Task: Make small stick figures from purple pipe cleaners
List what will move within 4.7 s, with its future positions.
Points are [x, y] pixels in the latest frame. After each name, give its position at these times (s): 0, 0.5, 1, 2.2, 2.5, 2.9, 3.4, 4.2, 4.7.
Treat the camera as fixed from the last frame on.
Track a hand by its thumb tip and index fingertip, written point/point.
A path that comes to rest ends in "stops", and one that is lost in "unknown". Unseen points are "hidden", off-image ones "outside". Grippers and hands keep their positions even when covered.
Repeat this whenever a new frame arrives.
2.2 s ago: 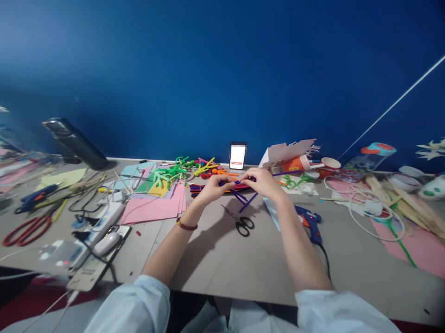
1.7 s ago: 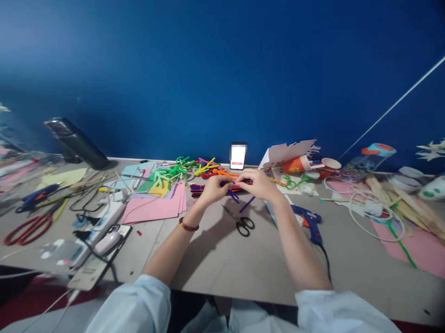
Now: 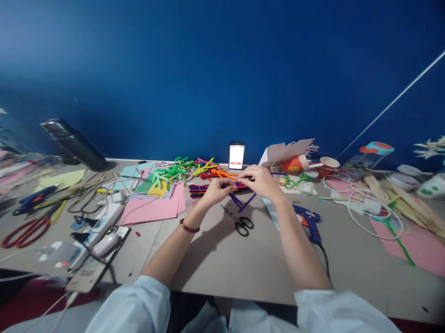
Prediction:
purple pipe cleaner stick figure: [236, 192] [239, 190] [238, 190] [238, 192] [235, 191] [235, 190] [231, 189] [217, 197] [213, 204]
long purple pipe cleaner: hidden hidden hidden hidden hidden hidden [236, 156] [221, 159] [225, 166]
left hand: [237, 187]/[236, 190] [234, 181]/[234, 184] [238, 186]/[237, 189] [239, 188]/[237, 192] [237, 187]/[235, 191] [236, 185]/[236, 187] [229, 173]/[230, 176] [213, 190]/[214, 190] [211, 193]/[211, 194]
right hand: [240, 178]/[237, 181] [243, 181]/[239, 183] [243, 179]/[239, 181] [242, 176]/[240, 180] [241, 177]/[240, 179] [245, 170]/[241, 170] [249, 198]/[248, 202] [244, 224]/[244, 223] [237, 221]/[241, 220]

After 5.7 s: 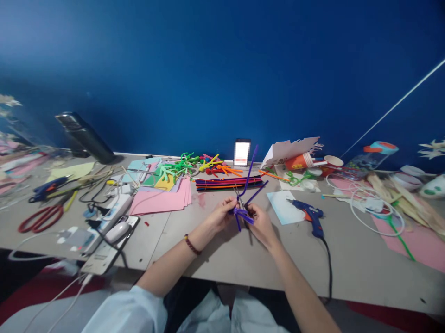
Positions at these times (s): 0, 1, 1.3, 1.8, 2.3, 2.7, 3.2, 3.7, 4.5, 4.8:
purple pipe cleaner stick figure: [240, 212] [238, 211] [236, 200] [235, 203] [233, 208] [230, 211] [244, 220] [237, 225] [243, 221] [241, 218]
small black-handled scissors: [244, 209] [248, 208] [254, 208] [250, 215] [246, 218] stops
long purple pipe cleaner: [250, 170] [223, 173] stops
left hand: [238, 202]/[236, 204] [237, 200]/[236, 203] [232, 198]/[229, 190] [228, 193]/[222, 185] [232, 197]/[228, 189] [234, 200]/[231, 192] [243, 214]/[242, 210] [240, 216]/[240, 211] [244, 212]/[241, 216] [243, 212]/[240, 210]
right hand: [241, 213]/[246, 216] [242, 212]/[245, 219] [251, 210]/[254, 214] [245, 216]/[252, 218] [246, 225]/[248, 221] [246, 214]/[245, 210] [248, 210]/[245, 211] stops

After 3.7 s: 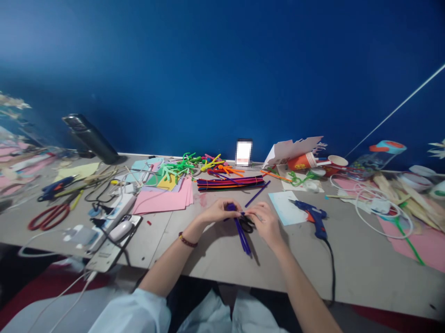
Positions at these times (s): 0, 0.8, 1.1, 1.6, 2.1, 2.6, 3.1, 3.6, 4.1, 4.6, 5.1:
purple pipe cleaner stick figure: [238, 225] [244, 222] [242, 218] [231, 207] [230, 204] [228, 203] [226, 203] [226, 200] [226, 198] [231, 192] [232, 191]
long purple pipe cleaner: [225, 173] [225, 173] [225, 173] [225, 173] [225, 173] [220, 200] [220, 203] [244, 168] [264, 156] [264, 155] [250, 161]
left hand: [241, 216]/[242, 211] [245, 212]/[242, 216] [244, 212]/[242, 210] [236, 199]/[235, 199] [234, 197]/[234, 197] [233, 197]/[233, 197] [231, 194]/[230, 196] [229, 193]/[228, 194] [229, 194]/[226, 190] [230, 194]/[230, 192] [227, 195]/[229, 187]
right hand: [249, 212]/[245, 214] [249, 210]/[247, 213] [249, 210]/[246, 212] [251, 187]/[248, 186] [240, 185]/[239, 185] [236, 201]/[236, 200] [236, 204]/[235, 205] [245, 187]/[245, 187] [246, 170]/[249, 169] [244, 172]/[246, 169] [235, 178]/[237, 176]

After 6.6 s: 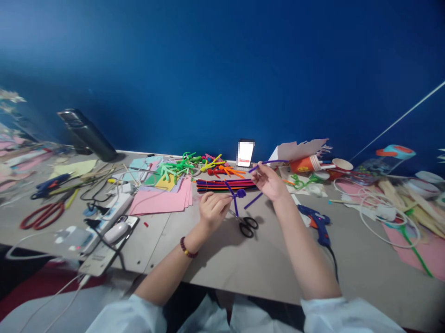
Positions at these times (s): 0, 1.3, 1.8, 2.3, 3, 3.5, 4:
purple pipe cleaner stick figure: [234, 196] [231, 192] [225, 192] [225, 199] stops
long purple pipe cleaner: [268, 163] [258, 170] [255, 172] [254, 171] [255, 171] [254, 169] [254, 175]
left hand: [229, 201]/[233, 202] [226, 196]/[227, 194] [226, 192]/[225, 190] stops
right hand: [258, 164]/[259, 165] [235, 182]/[238, 181] [231, 188]/[228, 185] [230, 186]/[228, 184] [231, 185]/[228, 184] [235, 178]/[230, 180] [232, 189]/[230, 184]

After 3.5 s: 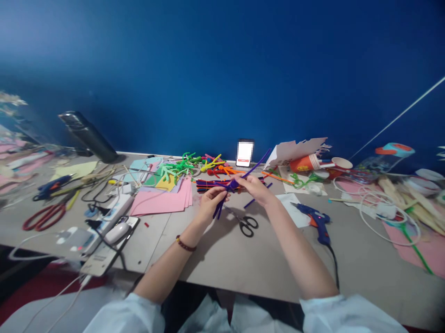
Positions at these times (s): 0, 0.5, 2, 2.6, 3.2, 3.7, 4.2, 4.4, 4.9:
purple pipe cleaner stick figure: [225, 195] [223, 196] [230, 204] [224, 197] [223, 194] [223, 194] [224, 191] [224, 192] [226, 197]
long purple pipe cleaner: [253, 168] [254, 175] [250, 181] [255, 180] [256, 182] [258, 184] [259, 185] [259, 184] [254, 176]
right hand: [234, 177]/[230, 180] [231, 189]/[229, 184] [231, 196]/[232, 195] [228, 191]/[228, 189] [225, 187]/[226, 187] [224, 187]/[226, 187] [225, 185]/[226, 186] [224, 185]/[224, 184] [227, 188]/[226, 186]

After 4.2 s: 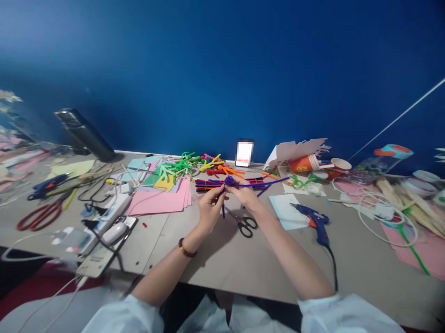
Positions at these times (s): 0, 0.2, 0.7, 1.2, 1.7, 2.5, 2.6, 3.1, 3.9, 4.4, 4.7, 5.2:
long purple pipe cleaner: [259, 185] [259, 184] [254, 176] [258, 179] [259, 185] [250, 181] [250, 181] [250, 183] [246, 191] [240, 195] [226, 198] [225, 187]
left hand: [226, 195]/[225, 187] [226, 195]/[224, 187] [223, 190]/[220, 189] [226, 191]/[227, 191] [227, 192]/[225, 192] [220, 188]/[217, 191] [219, 188]/[218, 191] [220, 188]/[218, 190] [219, 188]/[217, 187] [218, 187]/[216, 188] [219, 191]/[219, 190] [226, 199]/[229, 198]
right hand: [225, 185]/[226, 187] [224, 185]/[224, 184] [227, 189]/[225, 187] [227, 189]/[227, 188] [226, 189]/[226, 188] [224, 187]/[222, 188] [224, 187]/[222, 188] [224, 186]/[222, 188] [223, 187]/[220, 190] [222, 189]/[218, 192] [221, 190]/[218, 195] [226, 193]/[223, 197]

